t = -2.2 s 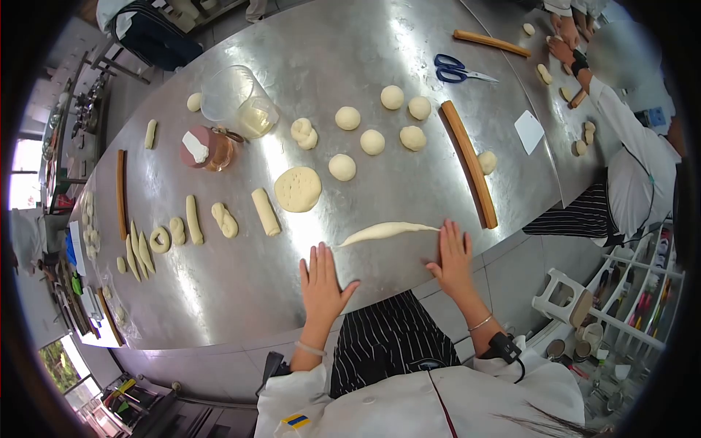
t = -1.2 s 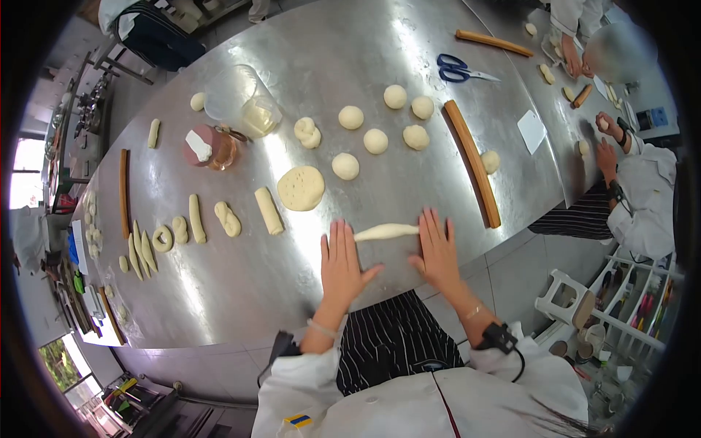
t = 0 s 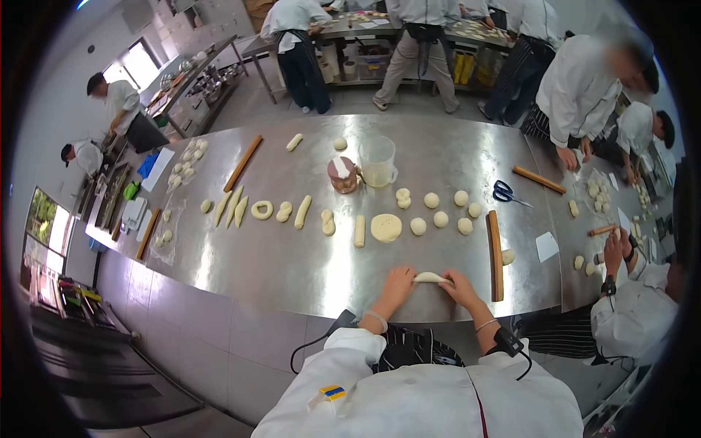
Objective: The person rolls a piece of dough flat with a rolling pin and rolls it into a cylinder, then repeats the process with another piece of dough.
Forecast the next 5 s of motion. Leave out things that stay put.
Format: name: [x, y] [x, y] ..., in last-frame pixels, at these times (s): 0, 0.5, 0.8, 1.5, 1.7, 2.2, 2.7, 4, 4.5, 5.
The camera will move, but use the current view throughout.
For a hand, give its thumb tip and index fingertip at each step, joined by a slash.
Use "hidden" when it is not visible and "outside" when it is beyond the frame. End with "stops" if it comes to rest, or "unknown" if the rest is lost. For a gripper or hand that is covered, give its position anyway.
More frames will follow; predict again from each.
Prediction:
long tapered dough strand: [428, 277] [364, 272] [351, 267] [337, 260] [332, 255] [341, 259] stops
left hand: [416, 281]/[414, 273] [355, 302]/[354, 293] [339, 295]/[332, 279] [341, 305]/[332, 287] [335, 309]/[330, 293] [353, 282]/[343, 284] [355, 309]/[351, 312] [405, 319]/[394, 329] [425, 230]/[427, 215] [426, 228]/[425, 221]
right hand: [438, 286]/[442, 277] [373, 265]/[367, 259] [351, 258]/[349, 257] [344, 244]/[337, 241] [350, 235]/[345, 228] [452, 315]/[453, 315] [458, 317]/[459, 316] [462, 312]/[463, 312] [462, 308]/[463, 308] [464, 305]/[465, 305]

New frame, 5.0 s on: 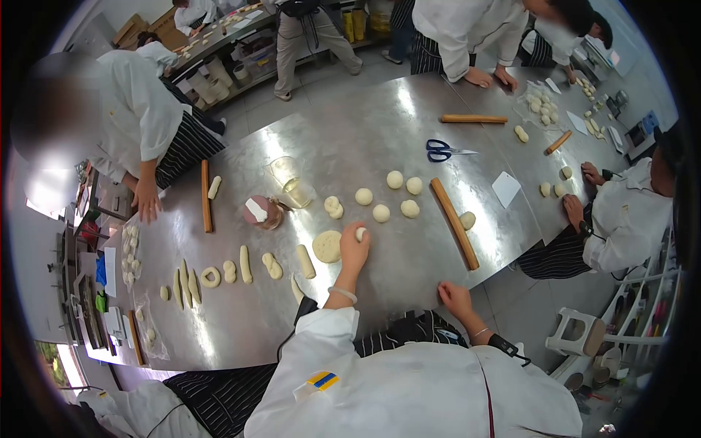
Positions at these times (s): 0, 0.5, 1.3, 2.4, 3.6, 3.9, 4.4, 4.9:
round dough ball: [359, 233] [402, 283] [360, 221] stops
rounded dough piece: [467, 220] [467, 220] [467, 220] [430, 243] hidden hidden [401, 271] hidden
long wooden rolling pin: [456, 223] [456, 223] [456, 223] [505, 250] [466, 238] [462, 230] [458, 225] [473, 226]
left hand: [368, 233]/[365, 225] [410, 286]/[406, 277] [387, 217]/[388, 209] [438, 235]/[437, 240] [422, 274]/[410, 253] [407, 276]/[402, 263] [406, 262]/[397, 252] [402, 271]/[393, 257]
right hand: [439, 289]/[441, 287] [456, 275]/[457, 274] [492, 280]/[492, 281] [502, 285]/[501, 283] [472, 270]/[478, 264] [472, 261]/[478, 250] [467, 260]/[474, 245] [447, 272]/[447, 261]

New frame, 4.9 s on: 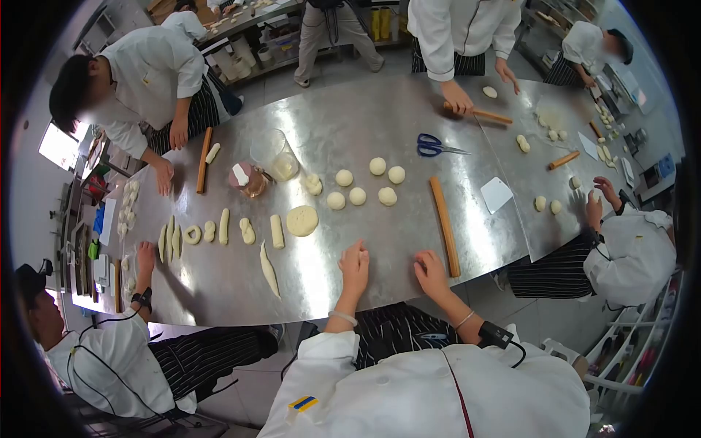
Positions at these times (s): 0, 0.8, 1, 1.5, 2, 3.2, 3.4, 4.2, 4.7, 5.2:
left hand: [368, 257]/[362, 242] [330, 298]/[326, 283] [333, 299]/[327, 283] [179, 278]/[179, 278] [333, 298]/[329, 281] unknown
right hand: [415, 266]/[416, 255] [353, 289]/[357, 286] [363, 254]/[367, 251] [363, 281]/[366, 275] [353, 260]/[358, 260] unknown

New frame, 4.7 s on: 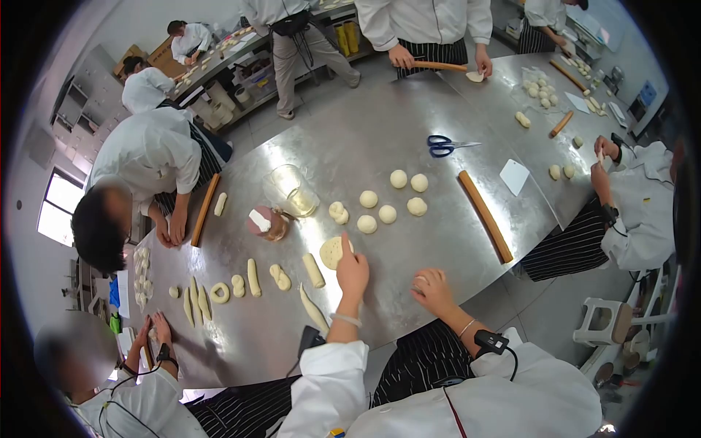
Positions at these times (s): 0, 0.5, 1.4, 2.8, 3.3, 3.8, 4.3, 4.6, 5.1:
rounded dough piece: [422, 284] hidden hidden [423, 270] [417, 269] [410, 267] [415, 282] [418, 282] [423, 280]
left hand: [360, 260]/[348, 240] [373, 328]/[372, 313] unknown
right hand: [414, 290]/[416, 283] [405, 302]/[409, 298] unknown

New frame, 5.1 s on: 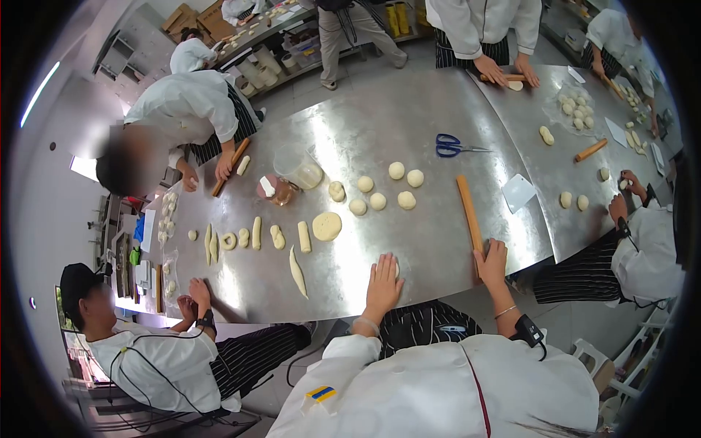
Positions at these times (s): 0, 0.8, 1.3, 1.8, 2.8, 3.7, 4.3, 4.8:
long wooden rolling pin: [471, 222] [464, 226] [391, 269] [394, 269] [392, 275] [391, 276] [391, 275] [391, 265]
left hand: [404, 279]/[394, 255] [362, 266]/[347, 248] [362, 271]/[356, 269] [363, 270]/[356, 272] [360, 270]/[357, 266] [356, 273]/[358, 262] [371, 272]/[365, 253] [365, 257]/[360, 237]
right hand: [479, 252]/[490, 240] [462, 255]/[470, 252] [414, 274]/[417, 267] [414, 275]/[416, 264] [407, 276]/[417, 262] [418, 277]/[415, 265] [407, 272]/[415, 251] [408, 252]/[417, 229]

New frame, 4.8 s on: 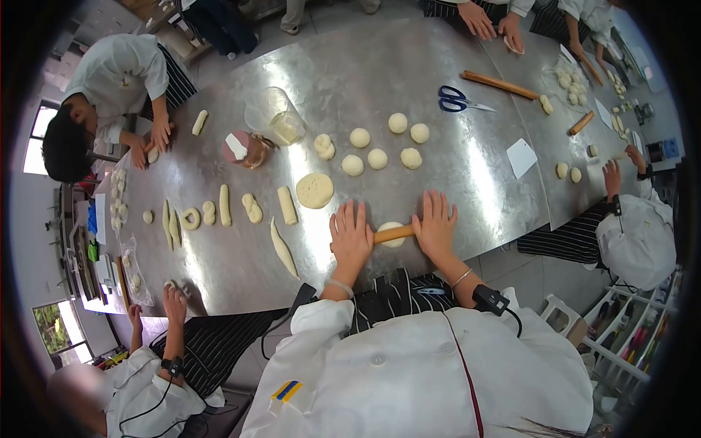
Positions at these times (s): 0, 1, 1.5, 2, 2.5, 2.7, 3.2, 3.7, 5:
long wooden rolling pin: [393, 233] [389, 227] [391, 249] [391, 248] [391, 237] [391, 231] [387, 206] [388, 210] [391, 231]
left hand: [367, 227]/[361, 203] [378, 225]/[362, 196] [388, 274]/[374, 242] [382, 267]/[372, 238] [381, 242]/[370, 215] [379, 229]/[369, 203] [368, 187]/[363, 163] [374, 201]/[368, 177] [374, 210]/[360, 192]
right hand: [415, 219]/[427, 193] [408, 217]/[414, 191] [411, 266]/[420, 235] [413, 267]/[422, 237] [407, 238]/[420, 210] [407, 224]/[419, 196] [400, 178]/[411, 149] [405, 191]/[416, 165] [407, 199]/[412, 186]

